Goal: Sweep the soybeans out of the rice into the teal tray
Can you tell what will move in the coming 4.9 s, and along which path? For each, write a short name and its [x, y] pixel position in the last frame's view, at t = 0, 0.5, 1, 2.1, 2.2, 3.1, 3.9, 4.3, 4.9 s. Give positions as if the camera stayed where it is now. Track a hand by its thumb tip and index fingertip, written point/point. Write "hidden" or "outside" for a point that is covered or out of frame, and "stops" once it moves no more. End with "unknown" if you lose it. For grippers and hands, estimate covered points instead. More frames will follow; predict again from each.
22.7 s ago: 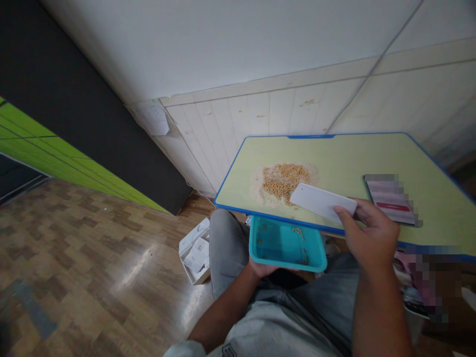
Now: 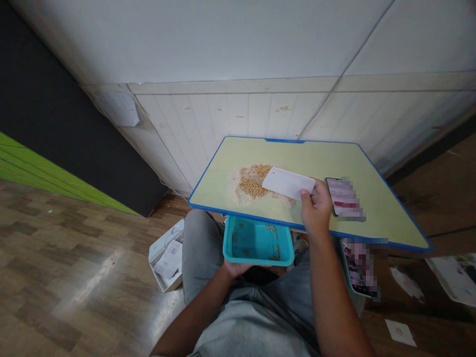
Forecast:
right hand: [299, 188]/[302, 183] [295, 189]/[293, 185] [295, 190]/[292, 185] [294, 189]/[292, 186] [295, 189]/[292, 185] [296, 190]/[294, 187] stops

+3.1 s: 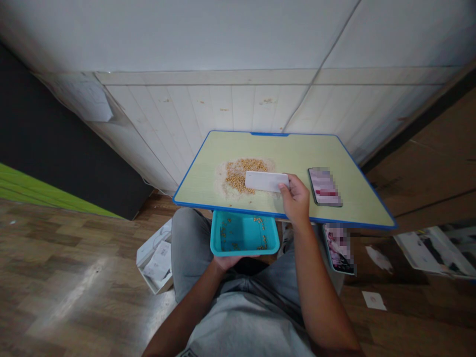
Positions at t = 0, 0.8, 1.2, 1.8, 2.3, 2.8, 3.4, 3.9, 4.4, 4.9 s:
white rectangular card: [267, 181] [268, 180] [267, 181] [268, 183] [268, 183] [269, 183] [268, 190] [266, 194] [244, 197] [268, 185]
right hand: [279, 181]/[277, 179] [281, 181]/[279, 178] [279, 182]/[277, 178] [280, 182]/[278, 180] [281, 182]/[279, 179] [282, 183]/[281, 180] [279, 187]/[279, 184] [277, 190]/[277, 186] [256, 195]/[254, 191] [279, 187]/[281, 182]

